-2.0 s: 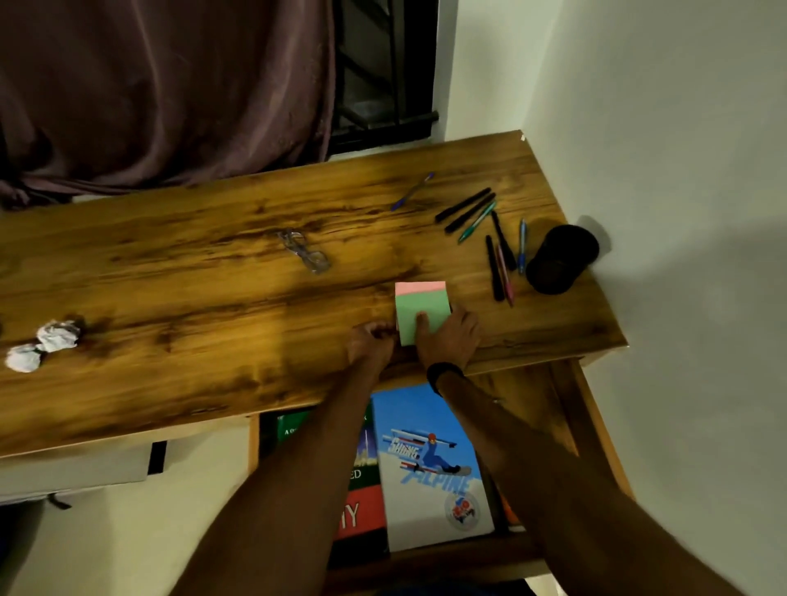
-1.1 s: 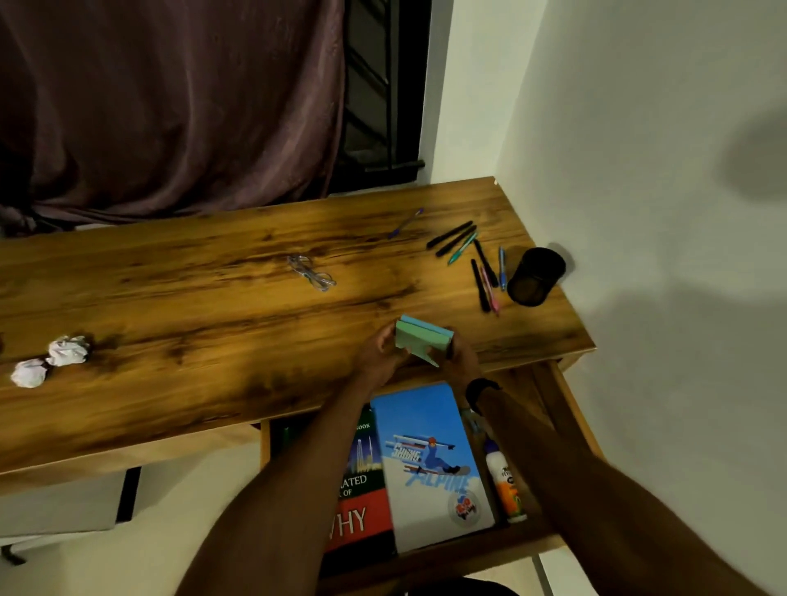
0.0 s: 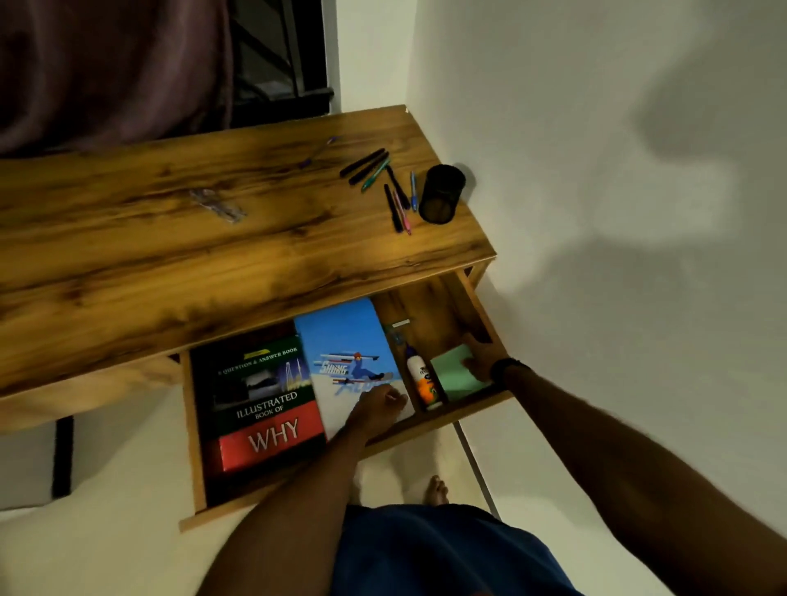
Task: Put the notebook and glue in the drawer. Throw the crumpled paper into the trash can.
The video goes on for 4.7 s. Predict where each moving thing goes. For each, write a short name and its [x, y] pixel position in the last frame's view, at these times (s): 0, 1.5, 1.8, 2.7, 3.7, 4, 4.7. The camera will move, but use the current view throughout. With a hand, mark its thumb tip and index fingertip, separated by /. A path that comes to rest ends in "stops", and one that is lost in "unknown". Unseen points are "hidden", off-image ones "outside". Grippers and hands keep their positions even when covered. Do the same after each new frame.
green and pink sticky note pad: [459, 371] [460, 396] [460, 396] hidden hidden hidden hidden
wooden drawer: [350, 381] [362, 383] [355, 371] [334, 317] [320, 324] [320, 324] hidden
left hand: [408, 399]/[399, 406] [328, 434]/[342, 431] [301, 409]/[331, 401] [255, 290]/[301, 301] [287, 325]/[257, 303] [270, 322]/[243, 298] [234, 292]/[199, 268]
right hand: [465, 361]/[464, 335] [390, 406]/[383, 413] [384, 368]/[370, 381] [354, 266]/[349, 285] [311, 318]/[312, 291] [300, 308]/[303, 282] [241, 294]/[252, 280]

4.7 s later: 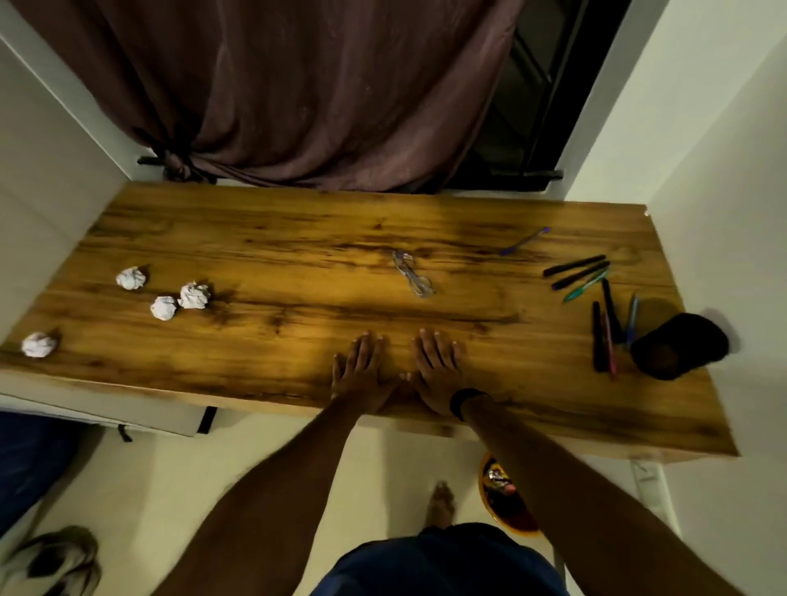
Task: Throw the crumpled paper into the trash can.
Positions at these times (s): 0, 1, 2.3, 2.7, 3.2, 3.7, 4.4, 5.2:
crumpled paper ball: [130, 278] [130, 278] [151, 284] [196, 289] [239, 333] [317, 476] [502, 560] [522, 490]
pair of crumpled paper balls: [183, 300] [183, 300] [157, 304] [217, 300] [244, 347] [334, 511] [529, 570] [534, 498]
left hand: [403, 376]/[380, 337] [218, 353]/[205, 340] [159, 292]/[147, 275] [200, 289]/[198, 284] [241, 335]/[248, 332] [329, 485]/[317, 488] [523, 544]/[514, 564] [521, 473]/[511, 483]
right hand: [407, 380]/[419, 360] [252, 330]/[273, 298] [136, 313]/[161, 299] [198, 309]/[229, 301] [235, 338]/[244, 351] [337, 486]/[337, 505] [516, 555]/[520, 557] [546, 499]/[541, 508]

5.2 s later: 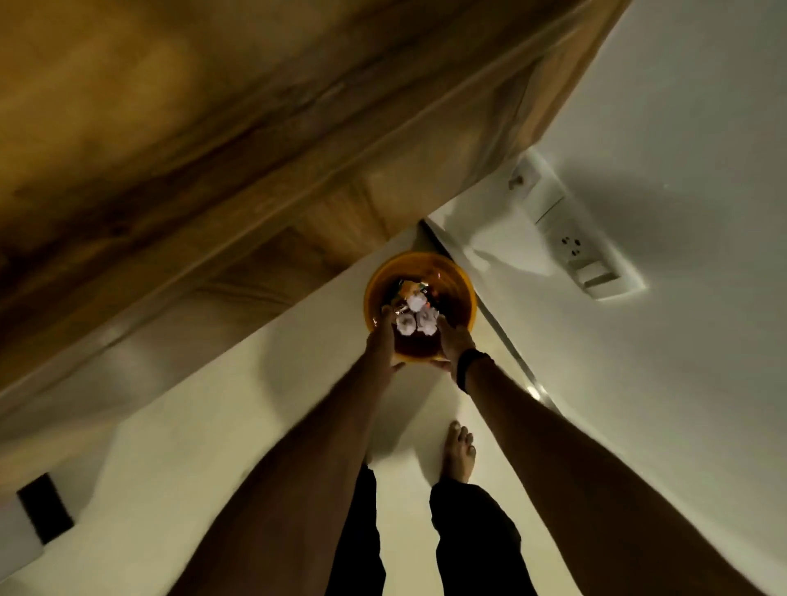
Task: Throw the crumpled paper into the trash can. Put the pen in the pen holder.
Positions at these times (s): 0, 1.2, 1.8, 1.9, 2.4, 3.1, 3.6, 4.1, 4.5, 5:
left hand: [388, 307]/[392, 323] outside outside outside outside outside outside outside outside outside
right hand: [437, 311]/[443, 320] outside outside outside outside outside outside outside outside unknown

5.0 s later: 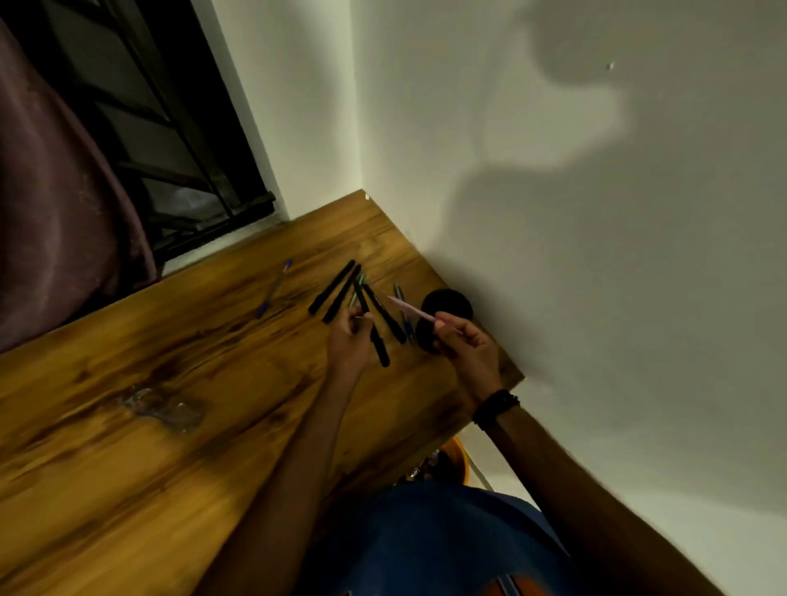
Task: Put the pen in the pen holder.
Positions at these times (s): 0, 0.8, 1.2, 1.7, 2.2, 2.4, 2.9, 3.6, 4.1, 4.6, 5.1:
pink pen: [416, 311] [478, 288] [485, 301] [467, 329] [481, 326] [486, 323] [492, 304] [477, 314] [465, 326] [458, 311] [458, 311]
black marker pen: [370, 323] [423, 257] [415, 274] [416, 293] [416, 311] [426, 311] [411, 293] [449, 262] [455, 305] [452, 295] [452, 295]
black mesh pen holder: [443, 317] [443, 317] [443, 317] [435, 331] [445, 331] [451, 329] stops
left hand: [367, 313]/[365, 313] [423, 259]/[419, 257] [411, 284]/[412, 284] [430, 297]/[421, 332] [453, 352]/[428, 314] [459, 360]/[434, 314] [419, 302]/[428, 297] [459, 262]/[461, 261] [465, 307]/[455, 306] [393, 324]/[383, 316] [366, 341]/[355, 336]
right hand: [438, 330]/[437, 318] [492, 282]/[488, 285] [482, 300]/[480, 301] [452, 335]/[448, 313] [458, 329]/[471, 309] [458, 333]/[475, 311] [493, 306]/[485, 299] [475, 318]/[478, 317] [478, 321]/[486, 313] [415, 350]/[415, 339] [401, 348]/[399, 316]

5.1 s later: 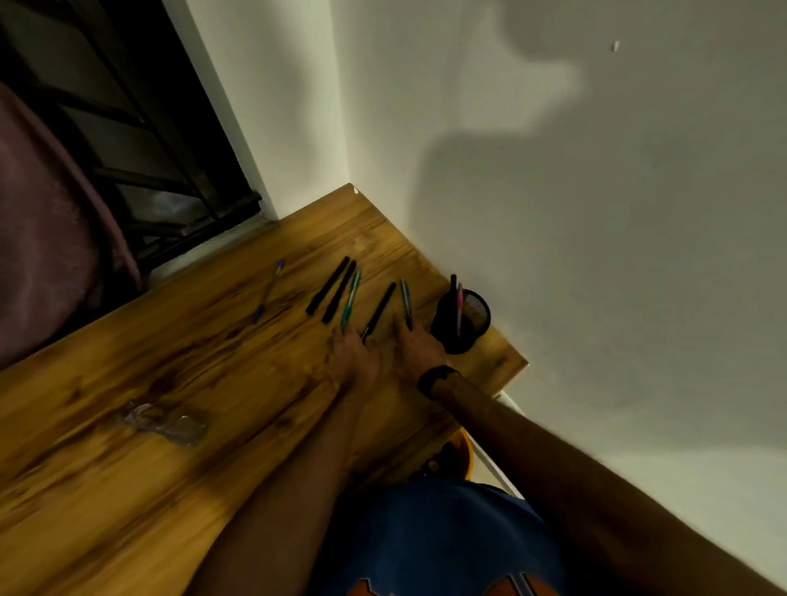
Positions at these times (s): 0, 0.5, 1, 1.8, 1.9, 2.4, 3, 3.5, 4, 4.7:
light blue pen: [407, 305] [373, 342] [437, 306] hidden hidden hidden [478, 311] stops
dark pen with blue cap: [379, 311] [354, 323] [377, 258] [448, 268] [449, 268] [446, 292] stops
green pen: [350, 297] [350, 297] [350, 297] [350, 297] [350, 297] [350, 297] [350, 294] [364, 304] [396, 304] [395, 315]
dark pen with blue cap: [339, 292] [339, 292] [339, 292] [339, 292] [339, 292] [339, 292] [339, 292] [339, 292] [359, 298] [355, 293]
left hand: [367, 337]/[355, 333] [338, 319]/[330, 325] [355, 238]/[358, 242] [442, 253]/[438, 246] [447, 261]/[442, 252] [435, 293]/[424, 285] [336, 370]/[302, 344] [325, 341]/[297, 328] [342, 320]/[327, 310] [338, 283]/[330, 295]
right hand: [403, 343]/[398, 310] [401, 347]/[399, 330] [446, 301]/[462, 286] [462, 308]/[472, 285] [464, 308]/[476, 283] [446, 309]/[447, 300] [356, 338]/[344, 301] [356, 344]/[361, 320] [386, 330]/[380, 323] [398, 333]/[391, 314]

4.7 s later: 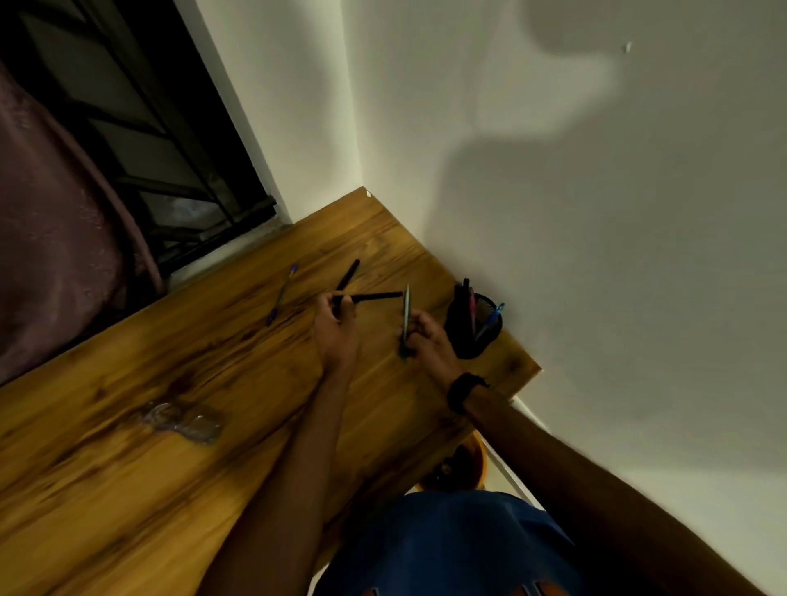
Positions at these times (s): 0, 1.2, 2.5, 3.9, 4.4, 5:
green pen: [406, 320] [481, 308] [480, 318] [480, 318] hidden hidden
dark pen with blue cap: [366, 297] [449, 268] [454, 300] [454, 300] hidden hidden
black marker pen: [348, 275] [348, 275] [348, 275] [373, 336] [494, 276] [493, 297]
clear ballpoint pen with blue cap: [282, 295] [282, 295] [282, 295] [318, 303] [404, 250] [437, 271]
left hand: [348, 288]/[341, 300] [448, 246]/[443, 237] [340, 374]/[296, 348] [300, 321]/[302, 330] [379, 278]/[377, 275] [432, 242]/[428, 243]
right hand: [409, 338]/[402, 319] [477, 319]/[483, 285] [366, 386]/[373, 339] [372, 321]/[375, 305] [488, 281]/[494, 274] [488, 311]/[498, 282]

